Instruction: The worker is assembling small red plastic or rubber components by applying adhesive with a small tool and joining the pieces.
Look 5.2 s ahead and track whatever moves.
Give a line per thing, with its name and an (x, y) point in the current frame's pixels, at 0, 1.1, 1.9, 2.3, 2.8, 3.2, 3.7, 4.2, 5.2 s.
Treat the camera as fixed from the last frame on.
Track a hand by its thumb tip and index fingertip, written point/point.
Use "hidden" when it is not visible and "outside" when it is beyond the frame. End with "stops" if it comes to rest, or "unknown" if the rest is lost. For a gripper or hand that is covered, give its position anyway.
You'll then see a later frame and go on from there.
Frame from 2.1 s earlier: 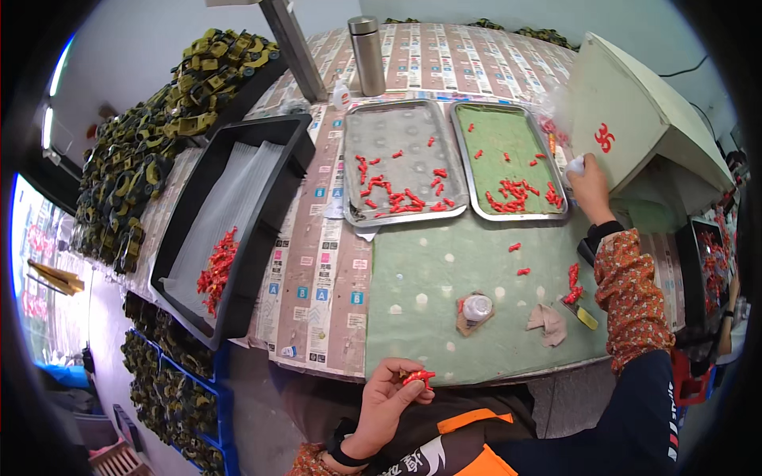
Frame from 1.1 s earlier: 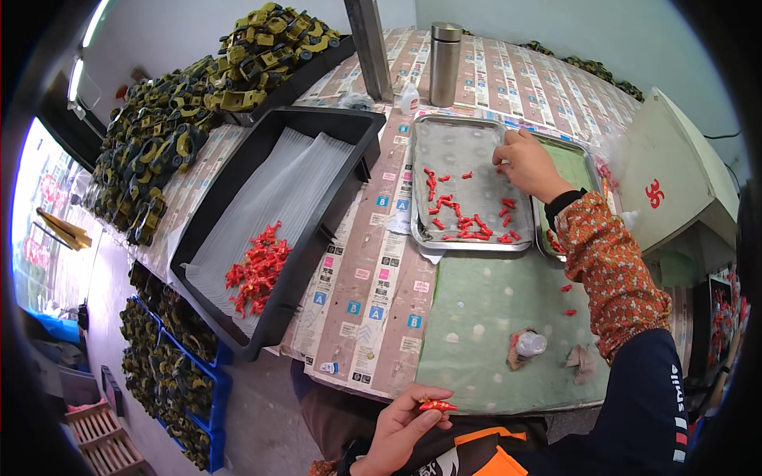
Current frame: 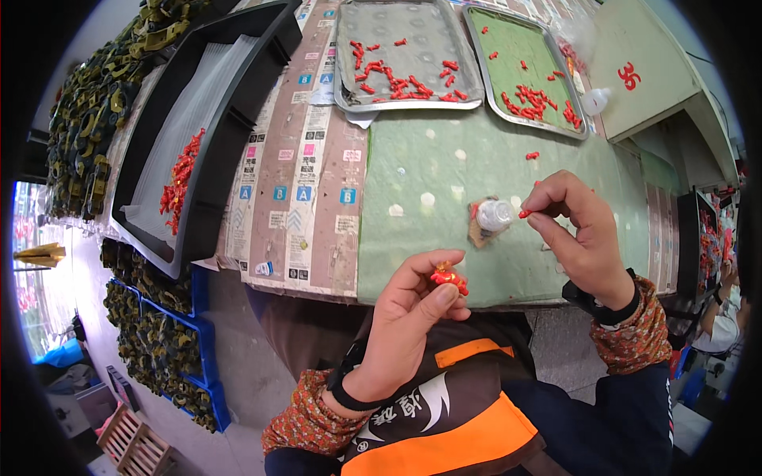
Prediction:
red and gold toy figurine: (449, 278) (451, 287) (449, 289) (449, 290) (443, 294) (447, 299) (451, 303) (452, 304) (455, 292)
small red plastic limb piece: (524, 214) (508, 214) (512, 210) (519, 214) (482, 299) (468, 307) (470, 310) (470, 304) (471, 294)
left hand: (449, 288)/(451, 255) (445, 293)/(451, 269) (439, 294)/(447, 275) (439, 295)/(451, 275) (431, 297)/(447, 281) (435, 304)/(451, 288) (445, 309)/(452, 296) (449, 309)/(455, 300) (450, 307)/(446, 268)
right hand: (537, 217)/(537, 207) (525, 217)/(521, 206) (528, 212)/(525, 203) (533, 214)/(532, 206) (495, 299)/(496, 291) (479, 308)/(481, 298) (482, 308)/(483, 299) (483, 319)/(476, 309) (482, 295)/(485, 285)

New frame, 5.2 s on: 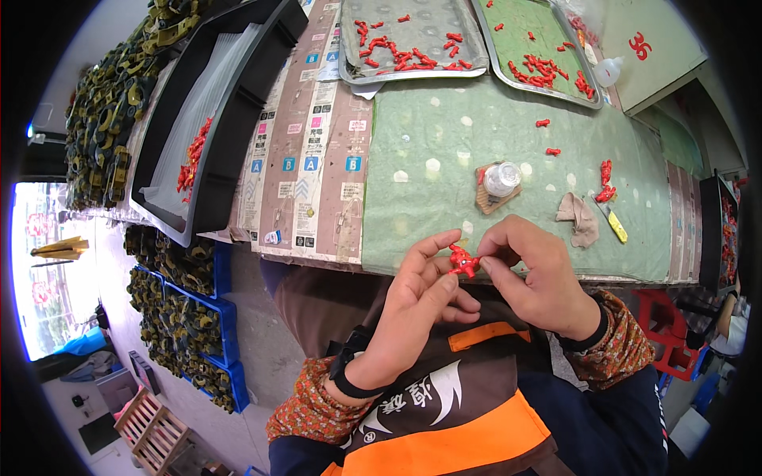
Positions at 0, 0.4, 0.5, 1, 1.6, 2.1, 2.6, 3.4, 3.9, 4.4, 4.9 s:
red and gold toy figurine: (461, 261) (459, 264) (458, 272) (452, 270) (448, 265) (456, 283) (456, 282) (464, 291) stops
small red plastic limb piece: (475, 261) (473, 263) (472, 265) (469, 268) (468, 266) (471, 280) (472, 282) (477, 290) (477, 292) (477, 293) (476, 285)
left hand: (455, 276)/(453, 237) (458, 287)/(451, 238) (457, 284)/(455, 246) (458, 279)/(456, 255) (444, 271)/(447, 270) (451, 282)/(456, 283) (459, 287)/(455, 283) (463, 292)/(461, 294) (465, 295)/(459, 297) (463, 295)/(460, 299) (452, 290)/(459, 295)
right hand: (489, 264)/(491, 252) (489, 264)/(491, 253) (486, 266)/(489, 254) (482, 271)/(481, 260) (480, 275)/(474, 259) (483, 284)/(483, 272) (484, 286)/(484, 277) (484, 294)/(487, 287) (482, 294)/(487, 286) (485, 294)/(483, 285) (487, 290)/(481, 273)

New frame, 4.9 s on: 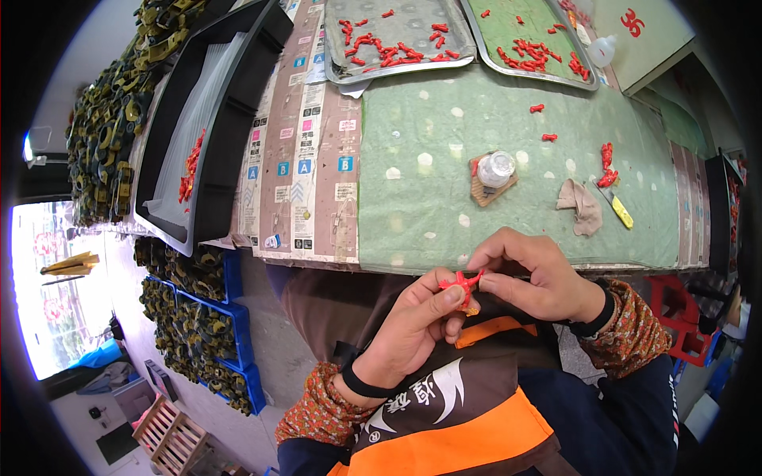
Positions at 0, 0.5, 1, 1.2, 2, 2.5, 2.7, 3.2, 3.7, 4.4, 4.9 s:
left hand: (451, 285)/(459, 290) (461, 293)/(455, 293) (465, 299)/(456, 296) (467, 298)/(458, 296) (468, 300)/(460, 297) (468, 300)/(460, 296) (468, 300)/(458, 297) (462, 299)/(455, 298) (442, 284)/(451, 297) (451, 292)/(452, 300) (464, 307)/(456, 292)
right hand: (486, 284)/(479, 267) (486, 287)/(488, 277) (485, 292)/(488, 283) unknown

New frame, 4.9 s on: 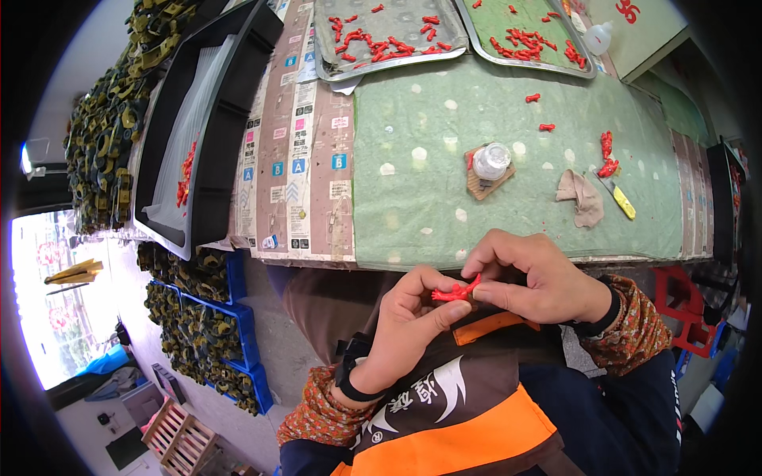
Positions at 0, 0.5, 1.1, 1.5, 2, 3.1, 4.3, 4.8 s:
red and gold toy figurine: (451, 294) (433, 294) (407, 301) (416, 305) (412, 315) (440, 290) (443, 275) (443, 275)
small red plastic limb piece: (474, 283) (470, 298) hidden hidden hidden (536, 201) (530, 177) (525, 171)
left hand: (463, 303)/(454, 288) (442, 296)/(432, 281) (417, 309)/(409, 291) (413, 314)/(420, 291) (402, 323)/(416, 304) (438, 300)/(448, 282) (442, 287)/(450, 267) (441, 287)/(450, 265)
right hand: (480, 293)/(478, 275) (503, 255)/(498, 243) (479, 319)/(475, 310) (480, 320)/(473, 308) (483, 317)/(479, 305) (544, 212)/(554, 205) (542, 185)/(541, 174) (533, 167)/(516, 146)

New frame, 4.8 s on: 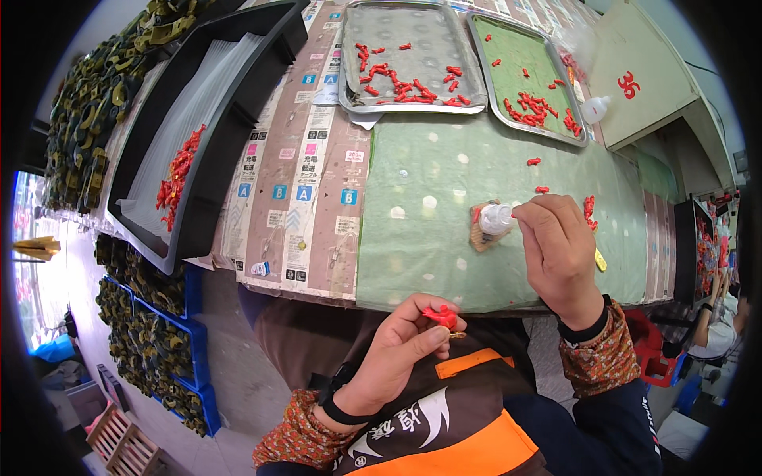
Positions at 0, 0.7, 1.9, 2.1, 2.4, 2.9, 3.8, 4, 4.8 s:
red and gold toy figurine: (443, 318) (445, 317) (436, 312) (433, 314) (430, 326) (440, 336) (443, 347) (444, 346) (436, 327)
small red plastic limb piece: (527, 230) (523, 222) (519, 231) (495, 286) (462, 324) (463, 331) (457, 340) (457, 339) (460, 324)
left hand: (443, 329)/(449, 309) (443, 329)/(451, 309) (431, 322)/(440, 307) (430, 325)/(436, 311) (431, 340)/(431, 316) (438, 347)/(436, 322) (433, 348)/(445, 332) (436, 346)/(445, 333) (434, 340)/(433, 320)
right hand: (532, 226)/(525, 208) (534, 224)/(532, 215) (531, 236)/(532, 225) (508, 290)/(509, 278) (477, 325)/(482, 311) (475, 334)/(482, 323) (470, 337)/(471, 324) (470, 337)/(470, 324) (471, 332)/(469, 318)

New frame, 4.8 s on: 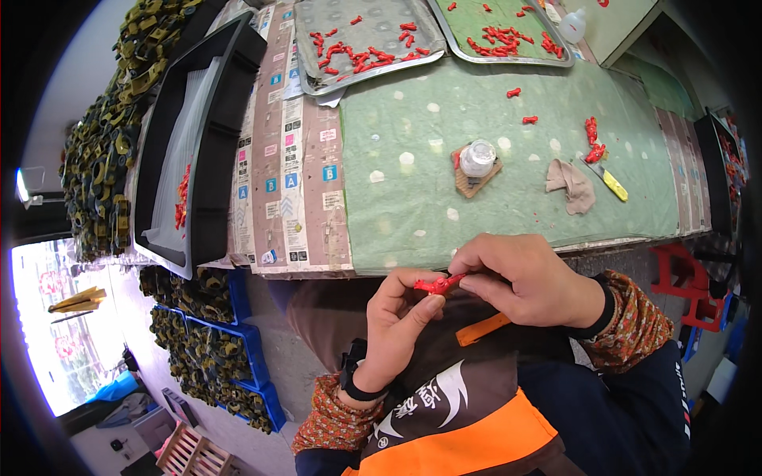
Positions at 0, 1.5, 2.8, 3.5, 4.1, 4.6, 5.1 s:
red and gold toy figurine: (435, 286) (441, 287) (446, 293) (449, 288) (451, 295) stops
left hand: (439, 300)/(436, 279) (442, 298)/(442, 289) (449, 301)/(445, 295) (434, 291)/(452, 281) (442, 295)/(449, 294) stops
right hand: (469, 286)/(463, 272) (466, 282)/(469, 275) (468, 287)/(470, 279) (470, 280)/(465, 271) (472, 287)/(474, 282) stops

